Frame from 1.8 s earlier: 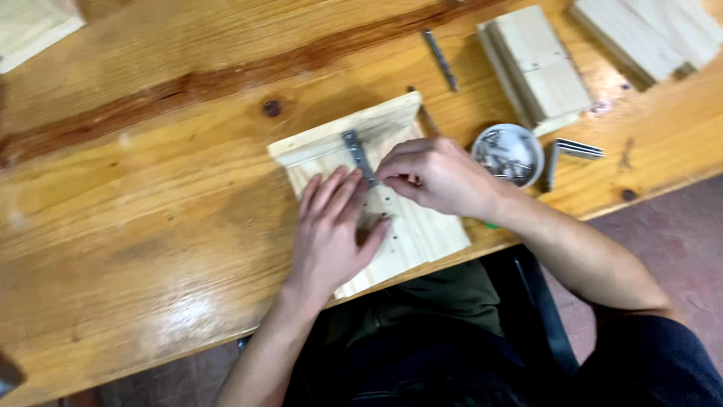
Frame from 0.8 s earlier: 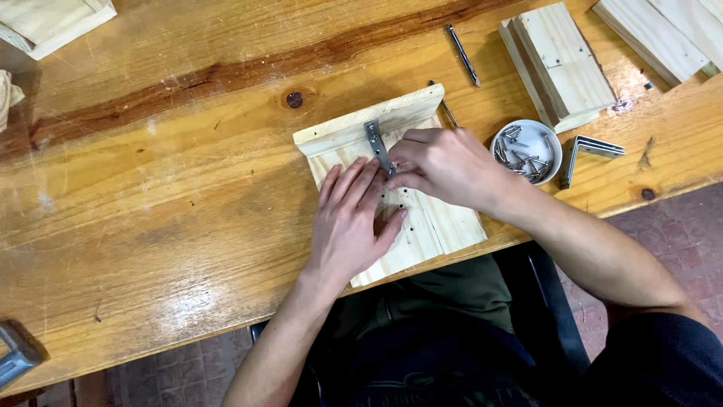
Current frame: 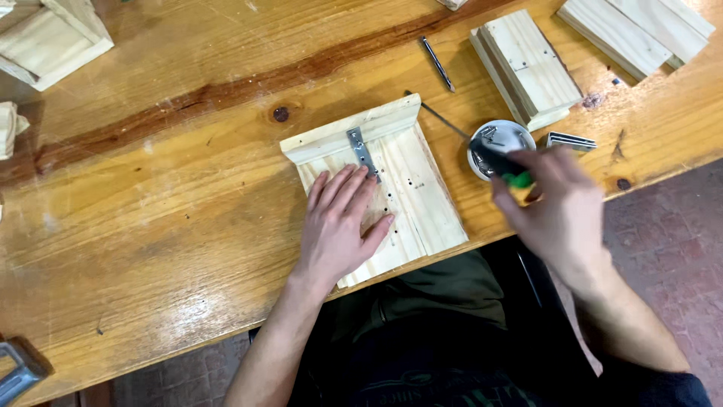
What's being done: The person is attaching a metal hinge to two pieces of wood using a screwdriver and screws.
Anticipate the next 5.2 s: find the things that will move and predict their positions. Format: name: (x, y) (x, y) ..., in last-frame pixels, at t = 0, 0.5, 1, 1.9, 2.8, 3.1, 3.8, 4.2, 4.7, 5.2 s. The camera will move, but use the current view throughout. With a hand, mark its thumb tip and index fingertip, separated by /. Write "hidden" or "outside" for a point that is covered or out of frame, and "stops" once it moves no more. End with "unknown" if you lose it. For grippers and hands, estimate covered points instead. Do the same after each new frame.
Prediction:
green and black screwdriver: (477, 147) (485, 117) (428, 94) (392, 90) (371, 121) stops
right hand: (497, 181)/(508, 157) (537, 82)/(545, 66) (459, 43)/(454, 21) (409, 63)/outside (366, 124)/(367, 65) (379, 109)/(376, 56) (392, 107)/(384, 63) (383, 110)/(385, 58) (363, 118)/(395, 55) (391, 112)/(383, 59)

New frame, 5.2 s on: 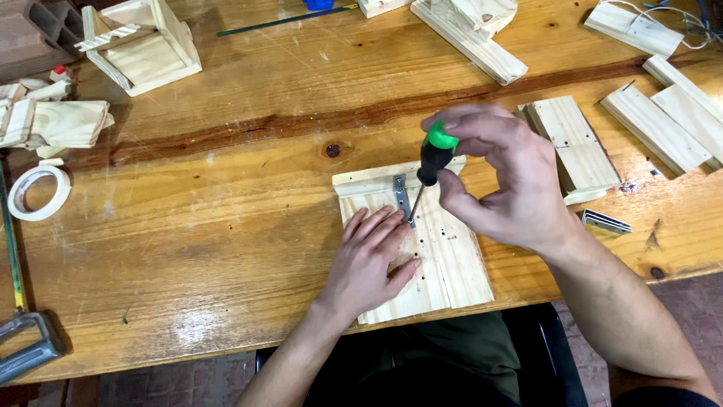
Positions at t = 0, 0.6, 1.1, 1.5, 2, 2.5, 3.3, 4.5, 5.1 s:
green and black screwdriver: (428, 174) (428, 177) (433, 173) (443, 173) (432, 183) (432, 174) (432, 166) (528, 218) (506, 227)
wooden panel assembly with metal bracket: (415, 240) (415, 240) (415, 240) (415, 240) (415, 240) (415, 240) (411, 225) (420, 234) (420, 234)
left hand: (419, 261)/(407, 228) (407, 253)/(396, 226) (407, 252)/(396, 229) (406, 253)/(396, 230) (431, 299)/(399, 230) (432, 332)/(400, 223) (427, 304)/(398, 209) (447, 311)/(414, 215) (441, 244)/(423, 219)
right hand: (448, 171)/(453, 129) (429, 172)/(456, 136) (421, 178)/(448, 137) (421, 170)/(464, 132) (446, 173)/(461, 135) (423, 173)/(452, 138) (431, 159)/(452, 126) (529, 246)/(566, 257) (528, 246)/(547, 243)

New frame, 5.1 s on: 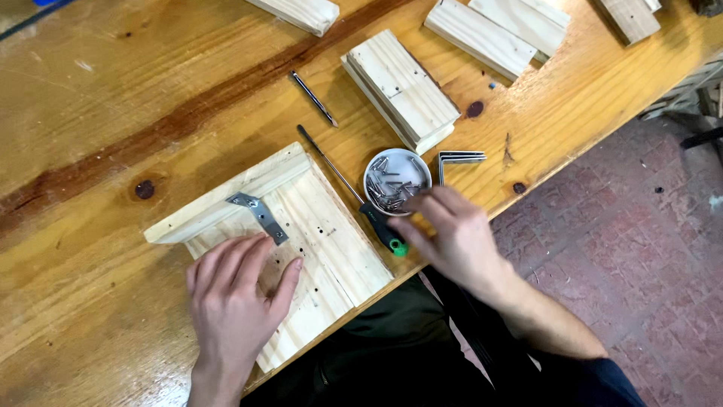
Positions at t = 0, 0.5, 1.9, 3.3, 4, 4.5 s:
green and black screwdriver: (367, 208) (367, 208) (367, 208) (367, 208) (362, 261) (217, 180)
small metal screw: hidden hidden (284, 205) (253, 220) stops
left hand: (300, 261)/(271, 239) (293, 259)/(278, 252) (279, 270)/(240, 238) (289, 268)/(248, 233) (291, 269)/(254, 236) (284, 275)/(247, 239)
right hand: (389, 224)/(406, 213) (402, 188)/(398, 190) (297, 207)/(289, 206) (367, 245)/(370, 224) (398, 274)/(434, 271) (211, 154)/(189, 86)

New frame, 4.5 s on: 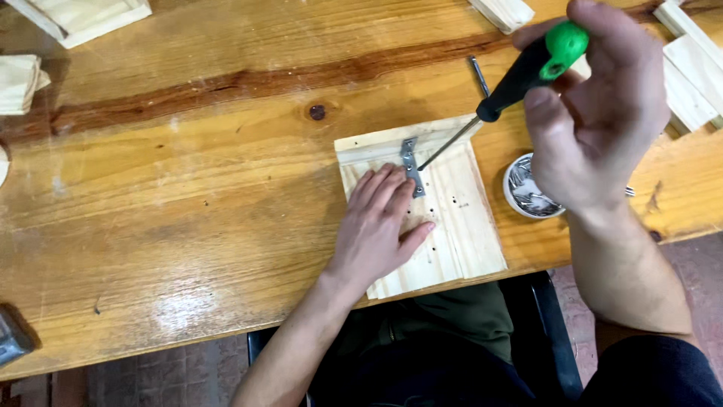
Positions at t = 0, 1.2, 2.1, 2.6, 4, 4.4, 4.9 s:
green and black screwdriver: (490, 109) (434, 109) (413, 113) (409, 114) (430, 101) (429, 88) (445, 84)
right hand: (546, 78)/(586, 16) (450, 77)/(466, 24) (413, 108)/(426, 49) (407, 111)/(402, 74) (463, 55)/(437, 41) (397, 94)/(426, 41) (422, 95)/(464, 47)

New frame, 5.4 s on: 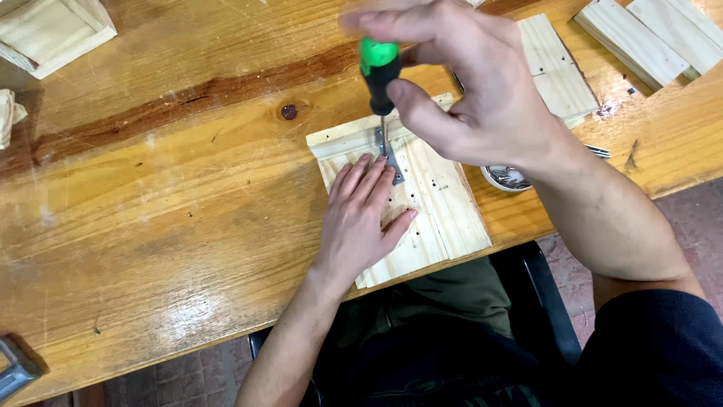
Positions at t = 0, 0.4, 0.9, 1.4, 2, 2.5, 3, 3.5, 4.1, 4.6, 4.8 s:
green and black screwdriver: (382, 99) (386, 95) (393, 72) (386, 82) (377, 80) (387, 74) (377, 81) (388, 97) (382, 95) (379, 88) (383, 87)
left hand: (417, 212)/(392, 169) (409, 210)/(387, 176) (359, 164)/(354, 151) (378, 210)/(362, 176) (376, 208)/(361, 179) (378, 207)/(362, 178) (378, 206)/(361, 176) (378, 205)/(362, 178) (378, 205)/(361, 174) (387, 210)/(361, 175) (404, 231)/(373, 184)
right hand: (392, 75)/(370, 26) (393, 75)/(393, 13) (375, 77)/(394, 27) (359, 81)/(400, 22) (370, 83)/(359, 35) (360, 72)/(387, 13) (363, 76)/(379, 16) (393, 73)/(405, 25) (378, 85)/(379, 31) (363, 86)/(371, 40) (373, 78)/(389, 48)

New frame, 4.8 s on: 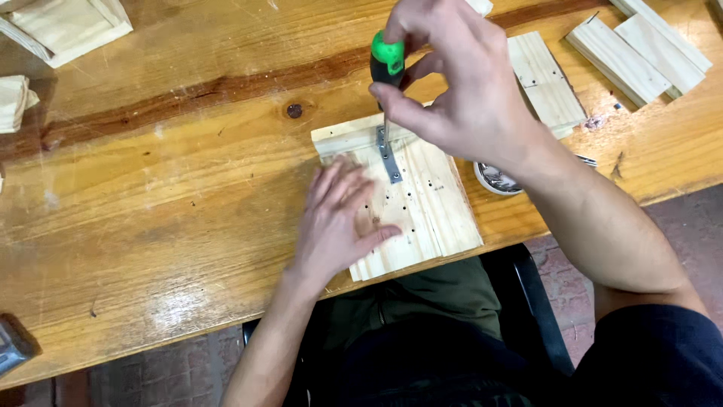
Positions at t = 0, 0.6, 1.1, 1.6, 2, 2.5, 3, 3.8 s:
green and black screwdriver: (386, 88) (401, 86) (527, 126) (468, 171) stops
wooden panel assembly with metal bracket: (398, 191) (398, 180) (385, 165) (387, 159) (385, 153) (378, 140) (374, 122) (392, 112)
small metal screw: (386, 157) (393, 152) (400, 113) stops
left hand: (400, 227)/(373, 182) (431, 262)/(420, 203) (413, 241)/(404, 187) (410, 237)/(405, 183) (408, 230)/(402, 176) (400, 217)/(396, 163) (394, 198)/(393, 144) (458, 195)/(450, 158)
right hand: (379, 76)/(394, 48) (390, 75)/(420, 31) (557, 148)/(666, 151) (477, 189)/(504, 204) (479, 192)/(502, 205) (482, 193)/(503, 204) (513, 176)/(528, 189) (547, 115)/(607, 76)

